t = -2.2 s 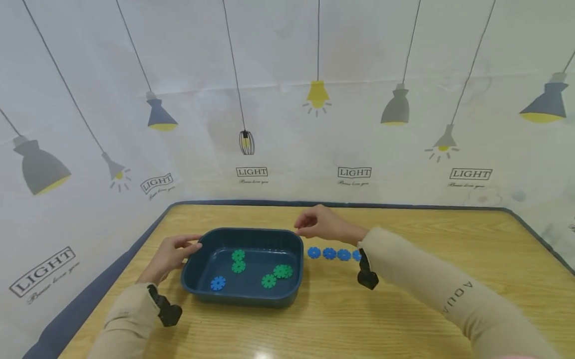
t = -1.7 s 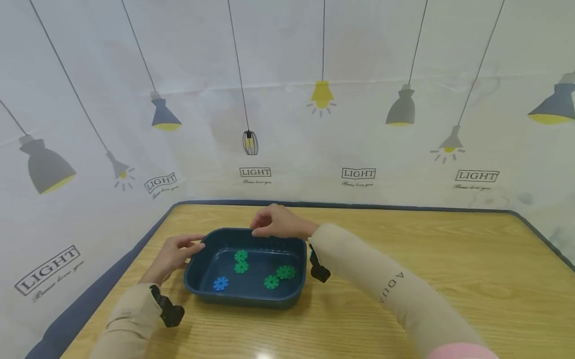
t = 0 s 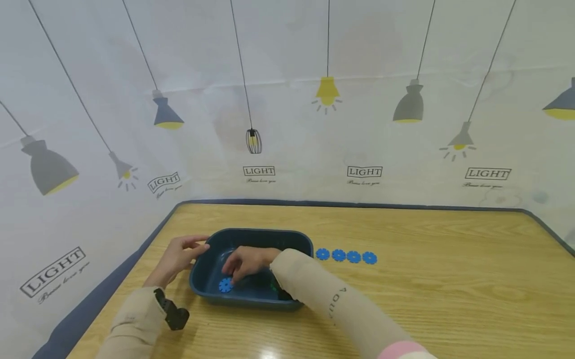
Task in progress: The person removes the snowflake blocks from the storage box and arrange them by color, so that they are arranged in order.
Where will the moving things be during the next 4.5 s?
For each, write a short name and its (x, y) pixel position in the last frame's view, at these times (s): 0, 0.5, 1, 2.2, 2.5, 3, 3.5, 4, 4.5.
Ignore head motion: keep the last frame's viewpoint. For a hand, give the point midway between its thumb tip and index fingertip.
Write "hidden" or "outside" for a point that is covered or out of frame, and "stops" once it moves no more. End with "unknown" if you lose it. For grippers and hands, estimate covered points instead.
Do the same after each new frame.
blue snowflake block: (226, 285) (226, 285) (226, 285) (230, 252) (257, 247) (325, 243) (370, 248) (390, 253) (390, 256)
right hand: (232, 273) (231, 277) (232, 278) (237, 245) (262, 240) (326, 237) (368, 239) (386, 244) (386, 248)

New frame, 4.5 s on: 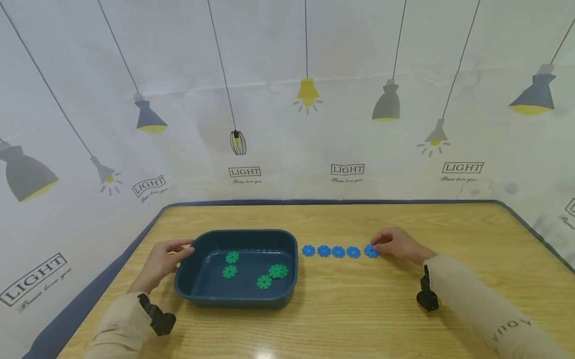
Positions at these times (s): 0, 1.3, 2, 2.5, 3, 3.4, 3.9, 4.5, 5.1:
right hand: (369, 243) (367, 242) (331, 237) (280, 254) (257, 256) (253, 269) (257, 277) (261, 280) (260, 275)

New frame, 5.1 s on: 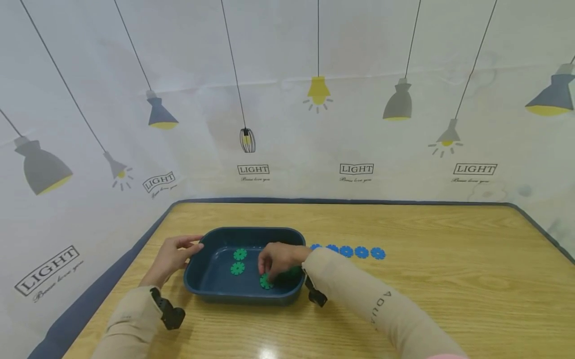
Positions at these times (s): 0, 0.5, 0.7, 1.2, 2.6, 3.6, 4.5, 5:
green snowflake block: (267, 281) (274, 260) (295, 251) (326, 257) (316, 265) (315, 265) hidden hidden
right hand: (268, 273) (275, 252) (294, 244) (324, 249) (317, 254) (268, 241) (233, 232) (234, 247)

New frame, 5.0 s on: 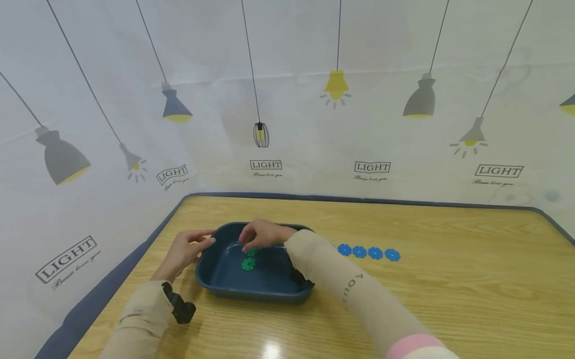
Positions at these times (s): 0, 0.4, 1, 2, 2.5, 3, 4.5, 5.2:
green snowflake block: (251, 252) (250, 253) (249, 254) (245, 261) (245, 256) (248, 240) (348, 263) (348, 266)
right hand: (245, 243) (245, 250) (246, 253) (249, 257) (250, 253) (252, 237) (345, 255) (346, 258)

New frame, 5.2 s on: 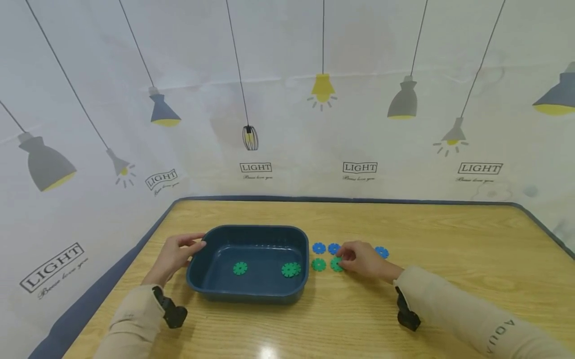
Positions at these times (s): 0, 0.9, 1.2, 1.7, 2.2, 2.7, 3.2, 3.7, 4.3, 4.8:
right hand: (336, 257) (336, 257) (337, 253) (316, 245) (271, 247) (238, 231) (236, 239) (238, 258) (241, 264) (244, 264)

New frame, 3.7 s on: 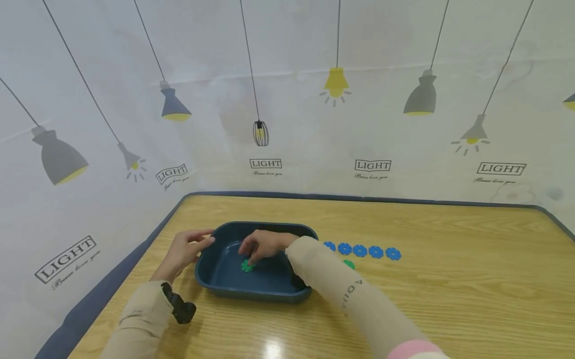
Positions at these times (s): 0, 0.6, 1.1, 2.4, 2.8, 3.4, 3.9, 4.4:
green snowflake block: (247, 265) (248, 266) (249, 265) (247, 235) (283, 245) (348, 249) (367, 265) (366, 266)
right hand: (247, 255) (250, 262) (252, 261) (250, 231) (284, 238) (347, 242) (364, 257) (364, 258)

